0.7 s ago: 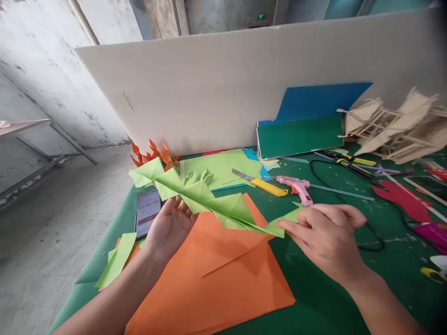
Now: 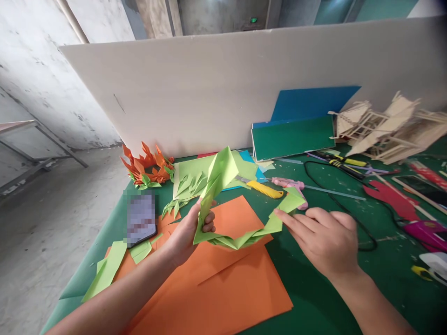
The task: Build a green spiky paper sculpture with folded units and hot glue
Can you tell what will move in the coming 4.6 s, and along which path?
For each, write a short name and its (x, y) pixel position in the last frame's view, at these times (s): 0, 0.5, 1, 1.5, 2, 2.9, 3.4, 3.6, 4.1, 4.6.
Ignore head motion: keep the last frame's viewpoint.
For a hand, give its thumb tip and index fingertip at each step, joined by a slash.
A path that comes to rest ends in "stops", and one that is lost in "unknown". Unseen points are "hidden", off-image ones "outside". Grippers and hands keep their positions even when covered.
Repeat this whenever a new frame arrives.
green spiky folded paper chain: (237, 219) (241, 212) (241, 223) (243, 217) (239, 221) (245, 246) (243, 245) (244, 245) (244, 247) (242, 250)
left hand: (203, 198)/(215, 207) (200, 199)/(214, 206) (209, 208)/(219, 223) (211, 200)/(220, 202) (207, 198)/(211, 207) (225, 222)/(225, 221) (224, 224)/(228, 228) (225, 232)/(228, 233) (228, 237)/(236, 232) (228, 240)/(236, 237)
right hand: (293, 220)/(275, 211) (292, 210)/(281, 199) (300, 204)/(302, 180) (278, 195)/(263, 190) (266, 215)/(257, 215) (270, 241)/(269, 245) (259, 239)/(257, 238) (258, 232)/(257, 229) (256, 230)/(251, 229) (254, 226)/(246, 230)

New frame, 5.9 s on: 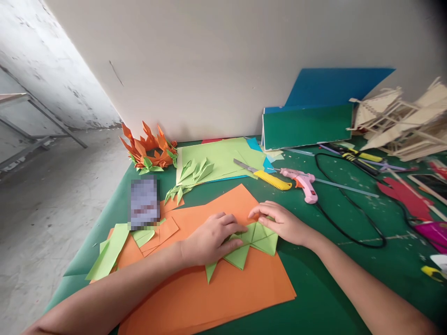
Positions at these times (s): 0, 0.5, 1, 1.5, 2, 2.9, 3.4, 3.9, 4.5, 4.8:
pink hot glue gun: (302, 181) (302, 181) (302, 181) (302, 181) (302, 181) (302, 181) (302, 181) (302, 181) (292, 180) (280, 205)
left hand: (243, 243)/(248, 232) (241, 240)/(247, 233) (240, 240)/(246, 234) (240, 239)/(250, 235) (226, 246)/(260, 242) (239, 241)/(254, 237) (248, 252)/(250, 241) (247, 248)/(245, 244) (234, 233)/(242, 238) (235, 239)/(242, 237)
right hand: (260, 218)/(252, 220) (267, 252)/(259, 239) (281, 215)/(269, 207) (272, 224)/(273, 220) (268, 221)/(274, 220) (265, 237)/(258, 238) (265, 236)/(255, 237) (300, 193)/(309, 183) (296, 195)/(295, 180) (276, 213)/(279, 200)

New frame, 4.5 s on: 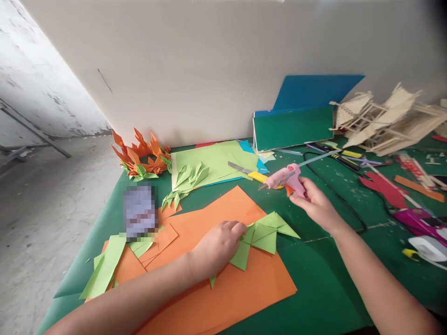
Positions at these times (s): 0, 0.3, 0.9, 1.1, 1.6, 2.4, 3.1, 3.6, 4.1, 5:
pink hot glue gun: (286, 179) (277, 204) (268, 212) (268, 213) (271, 214) (269, 225) (296, 173) (289, 176) (285, 179) (285, 179)
left hand: (235, 235)/(243, 239) (236, 240)/(243, 238) (236, 244)/(243, 232) (235, 243)/(242, 232) (236, 244)/(243, 232) (237, 243)/(243, 233) (232, 248)/(244, 233) (245, 255)/(246, 243) (243, 242)/(245, 245) (232, 256)/(248, 246)
right hand: (290, 193)/(288, 179) (274, 212)/(276, 199) (275, 210)/(276, 210) (275, 210)/(273, 207) (277, 211)/(279, 210) (277, 232)/(276, 219) (299, 191)/(311, 186) (288, 192)/(292, 182) (258, 228)/(263, 232) (256, 225)/(253, 225)

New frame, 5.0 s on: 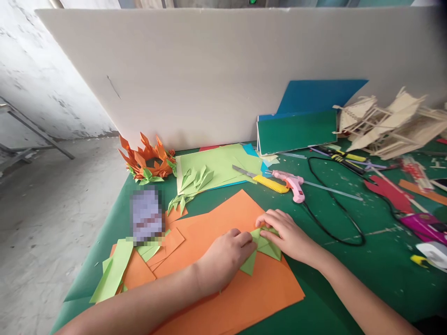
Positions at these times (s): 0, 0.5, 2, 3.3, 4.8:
green spiky folded paper chain: (256, 247) (254, 247) (243, 231) (246, 208) (240, 209)
left hand: (240, 261)/(255, 251) (246, 249)/(255, 249) (240, 215)/(241, 218) (221, 201)/(218, 195) (190, 176)/(196, 170)
right hand: (262, 229)/(259, 230) (262, 231)/(257, 231) (297, 196)/(274, 189) (277, 210)/(273, 189) (255, 233)/(251, 225)

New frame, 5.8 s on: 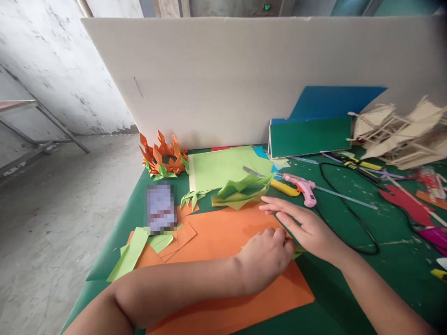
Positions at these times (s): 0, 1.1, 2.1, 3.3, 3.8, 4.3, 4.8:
pink hot glue gun: (302, 186) (302, 186) (302, 186) (302, 186) (304, 186) (325, 167) (325, 179)
bunch of green folded paper leaves: (293, 249) (286, 243) stops
small bunch of green folded paper leaves: (191, 197) (198, 197) (217, 245) (229, 245) (240, 238) (236, 251) (236, 251)
green folded paper leaf: hidden (265, 224) (265, 224) (265, 224) (265, 224) (271, 215) (267, 218)
left hand: (274, 260)/(283, 250) (199, 200)/(199, 201) (210, 207)/(212, 209) (218, 273)/(224, 270) (252, 257)/(250, 264) (259, 231)/(259, 231) (252, 223)/(257, 222)
right hand: (279, 213)/(263, 199) (304, 207)/(294, 198) (307, 205)/(298, 196) (318, 195)/(319, 181) (304, 196)/(312, 185) (324, 185)/(327, 177) (310, 194)/(311, 191)

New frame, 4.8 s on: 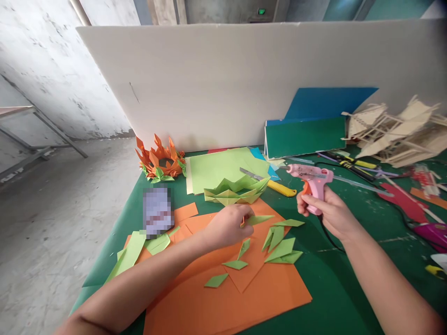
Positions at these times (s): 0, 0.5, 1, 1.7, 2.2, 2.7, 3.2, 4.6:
pink hot glue gun: (313, 180) (294, 194) (288, 199) (291, 199) (287, 200) (286, 200) (286, 200) hidden
green folded paper leaf: (258, 220) (238, 194) (233, 192) (231, 191) (233, 194) (234, 196) (231, 193) (213, 178)
left hand: (246, 225)/(251, 223) (244, 196)/(242, 202) (244, 194)/(239, 199) (242, 193)/(241, 196) (245, 195)/(244, 204) (245, 195)/(241, 209) (241, 191)/(237, 204) (224, 183)/(223, 186)
right hand: (302, 195)/(304, 191) (284, 208)/(294, 210) (279, 213)/(297, 224) (281, 212)/(300, 225) (282, 214)/(302, 227) stops

